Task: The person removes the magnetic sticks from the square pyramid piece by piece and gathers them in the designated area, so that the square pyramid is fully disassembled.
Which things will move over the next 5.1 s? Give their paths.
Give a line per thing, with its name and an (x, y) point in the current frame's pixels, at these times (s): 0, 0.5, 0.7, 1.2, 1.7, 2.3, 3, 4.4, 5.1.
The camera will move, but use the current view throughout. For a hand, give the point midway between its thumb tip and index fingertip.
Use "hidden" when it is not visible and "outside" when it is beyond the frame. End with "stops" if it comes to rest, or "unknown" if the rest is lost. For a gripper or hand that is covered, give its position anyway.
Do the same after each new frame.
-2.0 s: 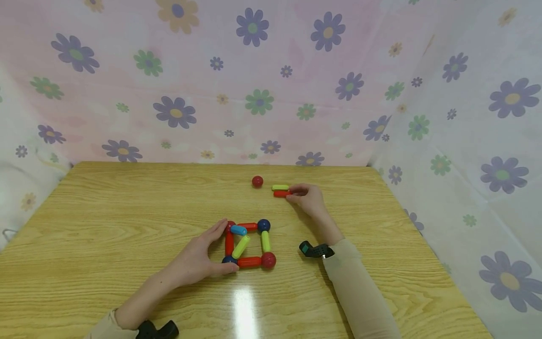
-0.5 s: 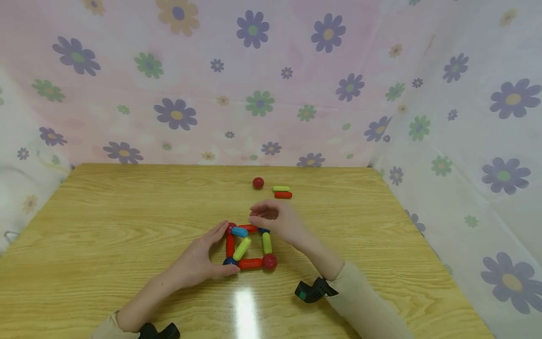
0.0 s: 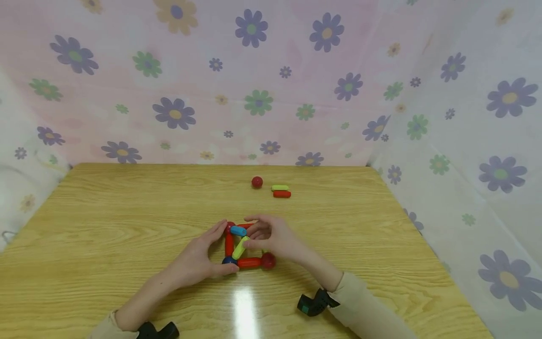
yellow-green magnetic stick: (240, 248) (242, 249) (243, 250) (244, 253) (245, 252) (245, 252) (245, 252) (281, 191) (285, 192)
right hand: (248, 233) (248, 238) (251, 244) (250, 254) (241, 260) (242, 262) (242, 260) (279, 193) (286, 191)

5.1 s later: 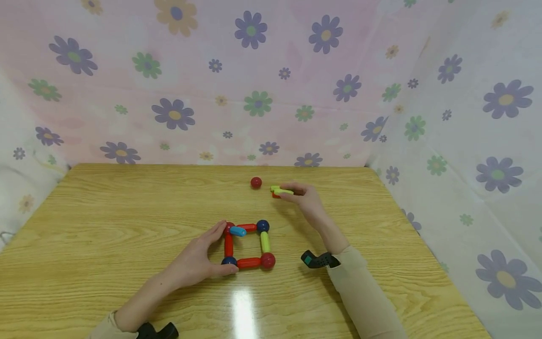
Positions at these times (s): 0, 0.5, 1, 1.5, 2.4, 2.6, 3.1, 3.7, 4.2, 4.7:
right hand: (285, 191) (287, 197) (288, 201) (288, 202) (293, 200) (293, 200) (294, 199) (296, 195) (265, 199) (240, 222)

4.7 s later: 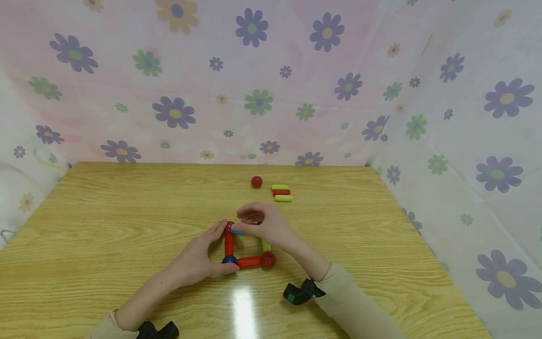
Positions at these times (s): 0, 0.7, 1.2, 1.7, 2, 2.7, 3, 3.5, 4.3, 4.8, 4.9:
light blue magnetic stick: (238, 232) (238, 229) (239, 230) (239, 228) (240, 227) (266, 210) (281, 201) (291, 200) (288, 206) stops
right hand: (240, 221) (236, 233) (237, 233) (237, 232) (238, 231) (264, 213) (280, 204) (293, 199) (294, 204) stops

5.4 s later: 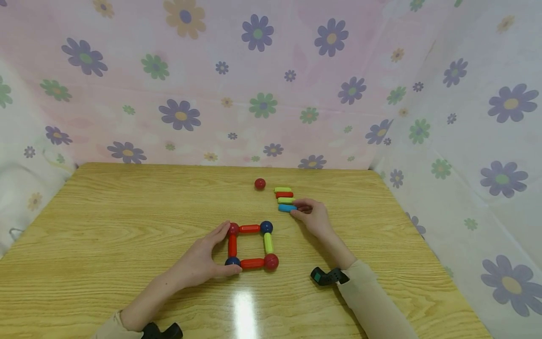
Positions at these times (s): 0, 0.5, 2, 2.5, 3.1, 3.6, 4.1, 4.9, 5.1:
dark blue magnetic ball: hidden hidden (266, 226) (267, 226) (268, 225) (269, 225) (273, 224) (279, 227) (280, 227)
right hand: (298, 208) (299, 206) (272, 224) (264, 229) (264, 228) (265, 230) (267, 227) (280, 233) (280, 234)

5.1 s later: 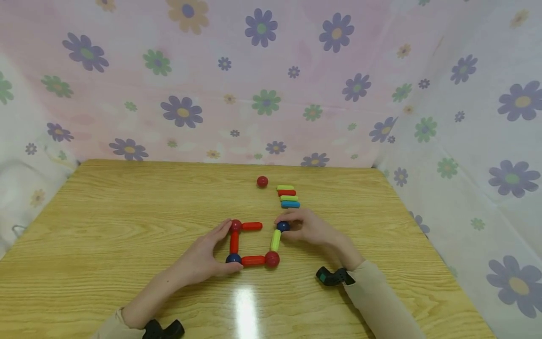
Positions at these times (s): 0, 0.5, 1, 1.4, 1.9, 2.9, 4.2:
dark blue magnetic ball: (283, 226) (286, 219) (276, 217) (263, 199) (248, 184) (236, 186) (234, 186)
right hand: (282, 233) (284, 223) (274, 217) (265, 202) (248, 184) (237, 186) (237, 187)

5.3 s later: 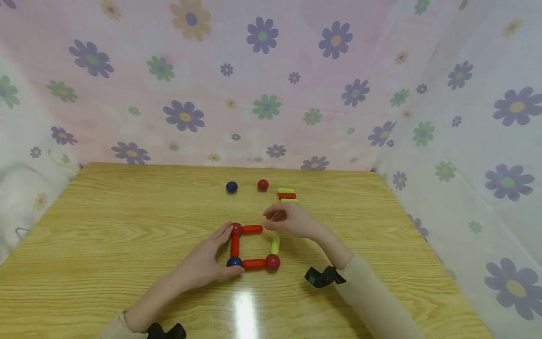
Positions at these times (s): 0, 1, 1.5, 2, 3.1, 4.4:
yellow-green magnetic stick: (275, 246) (275, 244) (276, 247) (278, 249) (288, 249) (299, 217)
right hand: (268, 221) (278, 247) (278, 250) (280, 254) (283, 256) (295, 219)

